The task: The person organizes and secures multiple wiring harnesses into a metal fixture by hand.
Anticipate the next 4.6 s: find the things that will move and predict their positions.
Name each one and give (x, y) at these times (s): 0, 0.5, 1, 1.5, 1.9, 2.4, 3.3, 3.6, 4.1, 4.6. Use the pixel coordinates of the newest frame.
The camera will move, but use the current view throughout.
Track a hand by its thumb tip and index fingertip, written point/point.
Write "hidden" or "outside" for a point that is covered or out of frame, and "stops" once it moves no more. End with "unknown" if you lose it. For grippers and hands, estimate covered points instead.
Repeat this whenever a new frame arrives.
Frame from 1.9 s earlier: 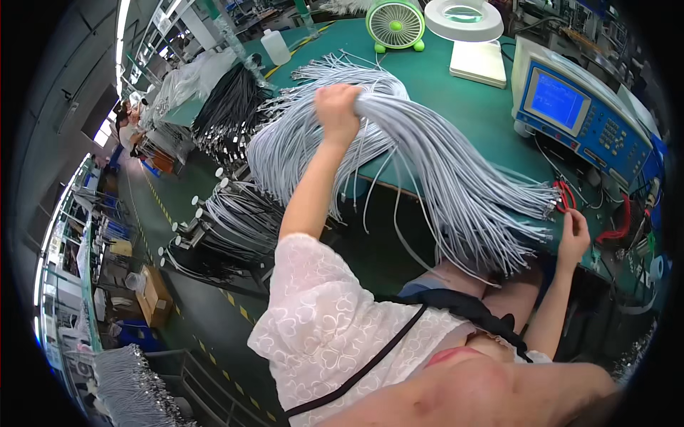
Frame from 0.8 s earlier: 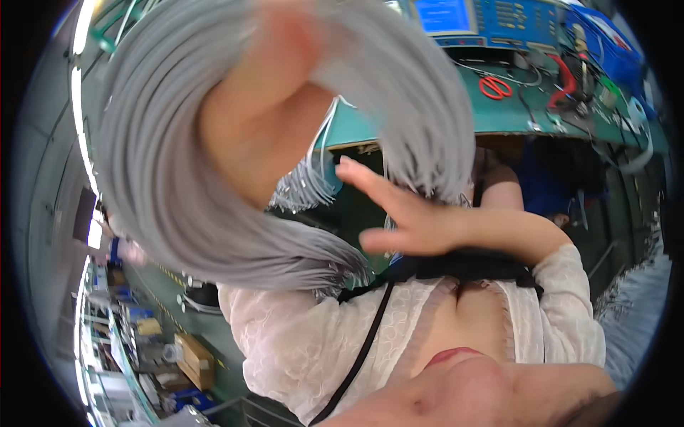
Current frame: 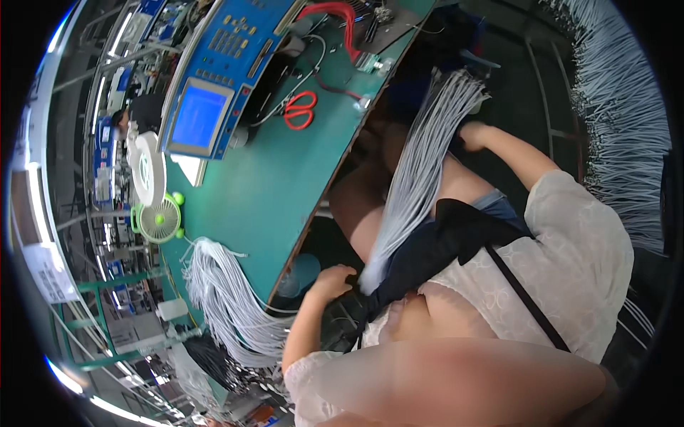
bundle of gray USB cables: (417, 181) (420, 169) (412, 177) (424, 173) (428, 188) (428, 187) (384, 170) (369, 180) (376, 165) (374, 163)
left hand: (352, 285)/(352, 272) (429, 140)/(428, 147) (409, 119)/(414, 122) (410, 126)/(410, 128) (381, 135)/(378, 142) (397, 126)/(394, 133) (401, 155)/(395, 139) (380, 164)/(369, 153) (399, 144)/(389, 135) (396, 142)/(389, 137)
right hand: (467, 152)/(468, 142) (441, 114)/(426, 118) (424, 122)/(415, 124) (432, 119)/(422, 123) (463, 130)/(452, 133) (455, 126)/(448, 127) (419, 184)/(400, 167) (402, 189)/(383, 171) (380, 113)/(385, 125) (377, 104)/(381, 119)

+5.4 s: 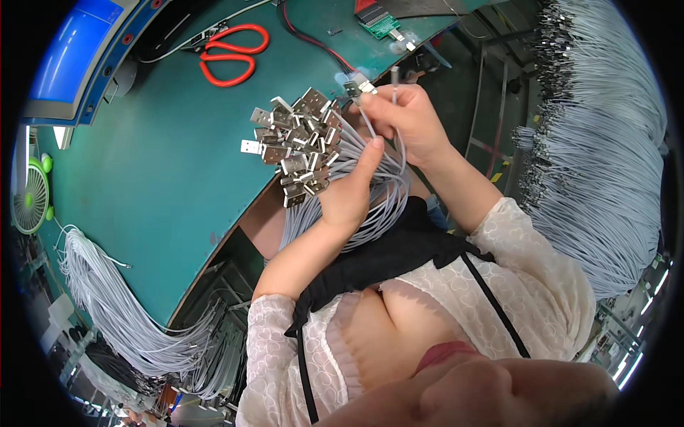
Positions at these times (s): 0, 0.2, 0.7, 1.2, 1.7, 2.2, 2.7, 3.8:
left hand: (379, 146)/(363, 132) (383, 151)/(372, 132) (382, 156)/(364, 133) (380, 157)/(370, 147) (379, 155)/(376, 149) (380, 150)/(366, 133) (381, 153)/(375, 141) (377, 146)/(366, 131)
right hand: (366, 94)/(362, 108) (373, 103)/(368, 118) (367, 88)/(364, 105) (376, 95)/(380, 113) (370, 86)/(370, 104) (374, 86)/(371, 100) (378, 99)/(377, 114) (365, 96)/(364, 111)

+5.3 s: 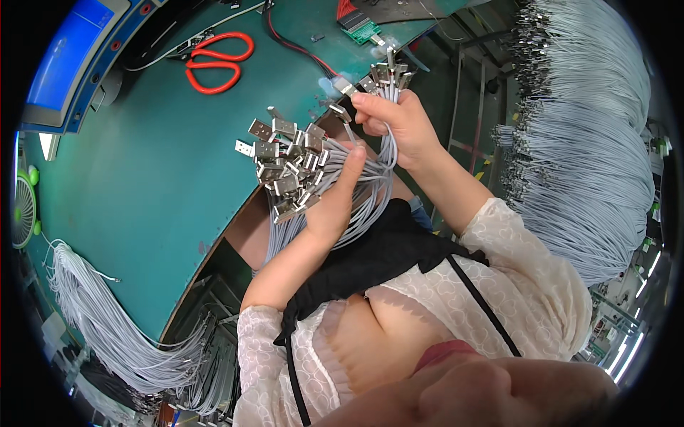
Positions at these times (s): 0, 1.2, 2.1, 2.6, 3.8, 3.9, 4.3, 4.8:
bundle of gray USB cables: (331, 169) (339, 154) (344, 164) (344, 168) (342, 153) (343, 168) (340, 168) (334, 169)
left hand: (358, 153)/(354, 146) (364, 140)/(353, 122) (357, 159)/(344, 141) (367, 172)/(353, 151) (375, 155)/(368, 133) (378, 161)/(372, 138) (373, 163)/(370, 146) (368, 156)/(367, 149)
right hand: (360, 98)/(358, 107) (339, 99)/(339, 108) (337, 97)/(335, 107) (350, 121)/(346, 114) (357, 110)/(350, 107) (363, 114)/(356, 113) (362, 104)/(355, 105) (367, 99)/(366, 101)

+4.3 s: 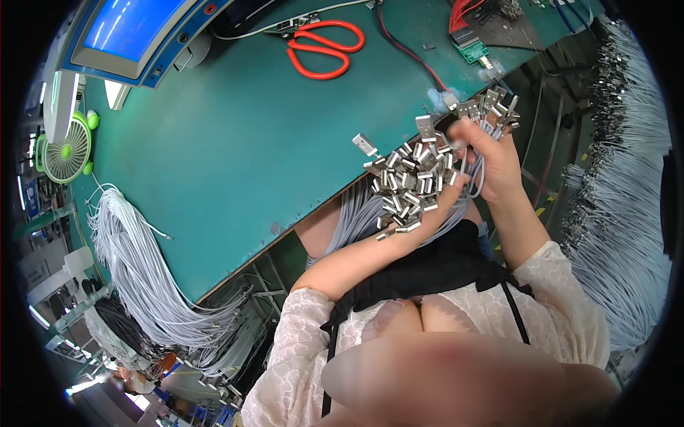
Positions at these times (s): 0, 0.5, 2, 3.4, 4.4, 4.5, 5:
left hand: (461, 182)/(460, 164) (459, 175)/(459, 167) (461, 182)/(454, 154) (447, 170)/(441, 161) (454, 170)/(452, 162) (453, 168)/(452, 160) (461, 179)/(457, 165)
right hand: (464, 123)/(456, 122) (470, 119)/(467, 120) (456, 138)/(452, 132) (458, 139)/(457, 137) (464, 128)/(465, 127) (462, 124)/(463, 124) (459, 136)/(460, 138)

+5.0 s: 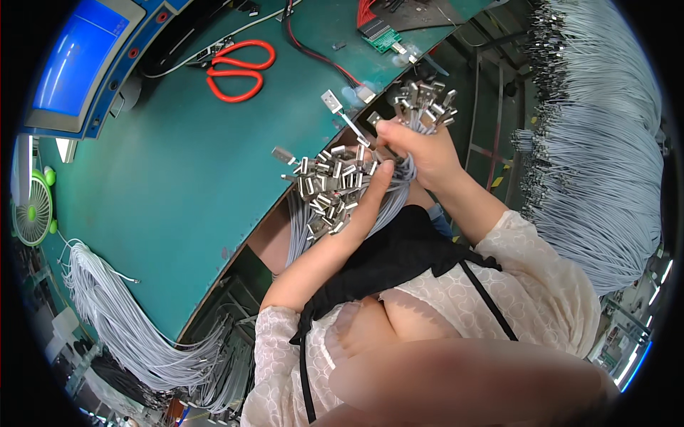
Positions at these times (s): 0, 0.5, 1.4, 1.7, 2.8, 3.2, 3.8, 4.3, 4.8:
left hand: (394, 167)/(387, 154) (392, 184)/(386, 179) (387, 153)/(381, 143) (386, 155)/(378, 149) (387, 160)/(382, 155) (382, 157)/(377, 150) (387, 151)/(379, 137) (379, 152)/(374, 149) (387, 156)/(375, 149)
right hand: (380, 127)/(384, 128) (363, 114)/(365, 118) (375, 117)/(377, 117) (385, 105)/(386, 104) (381, 114)/(382, 113) (378, 106)/(381, 102) (373, 139)/(373, 126) (381, 107)/(380, 106) (363, 116)/(364, 115)

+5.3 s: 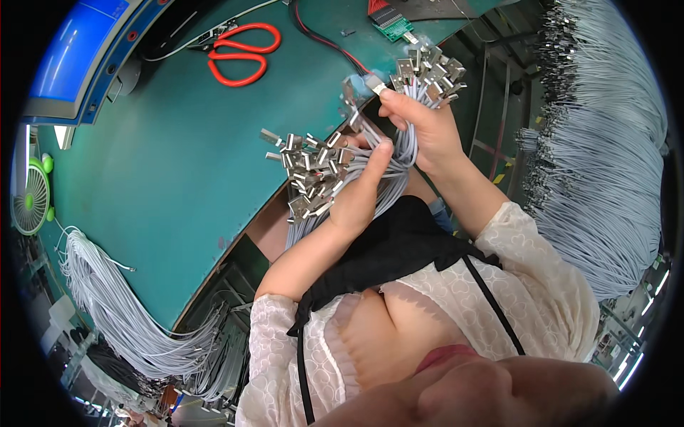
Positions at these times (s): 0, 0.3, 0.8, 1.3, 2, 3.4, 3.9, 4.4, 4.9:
bundle of gray USB cables: (355, 169) (357, 164) (357, 174) (360, 176) (360, 160) (357, 169) (363, 177) (358, 154) (357, 156)
left hand: (382, 146)/(380, 144) (389, 152)/(380, 142) (392, 157)/(372, 156) (390, 162)/(380, 168) (393, 143)/(383, 141) (387, 152)/(374, 146) (390, 154)/(375, 144) (385, 134)/(378, 138) (385, 143)/(382, 136)
right hand: (388, 94)/(386, 88) (373, 115)/(371, 112) (397, 100)/(396, 100) (377, 106)/(375, 105) (375, 101)/(374, 91) (389, 99)/(391, 91) (396, 113)/(398, 106) (376, 107)/(377, 90) (396, 96)/(402, 87)

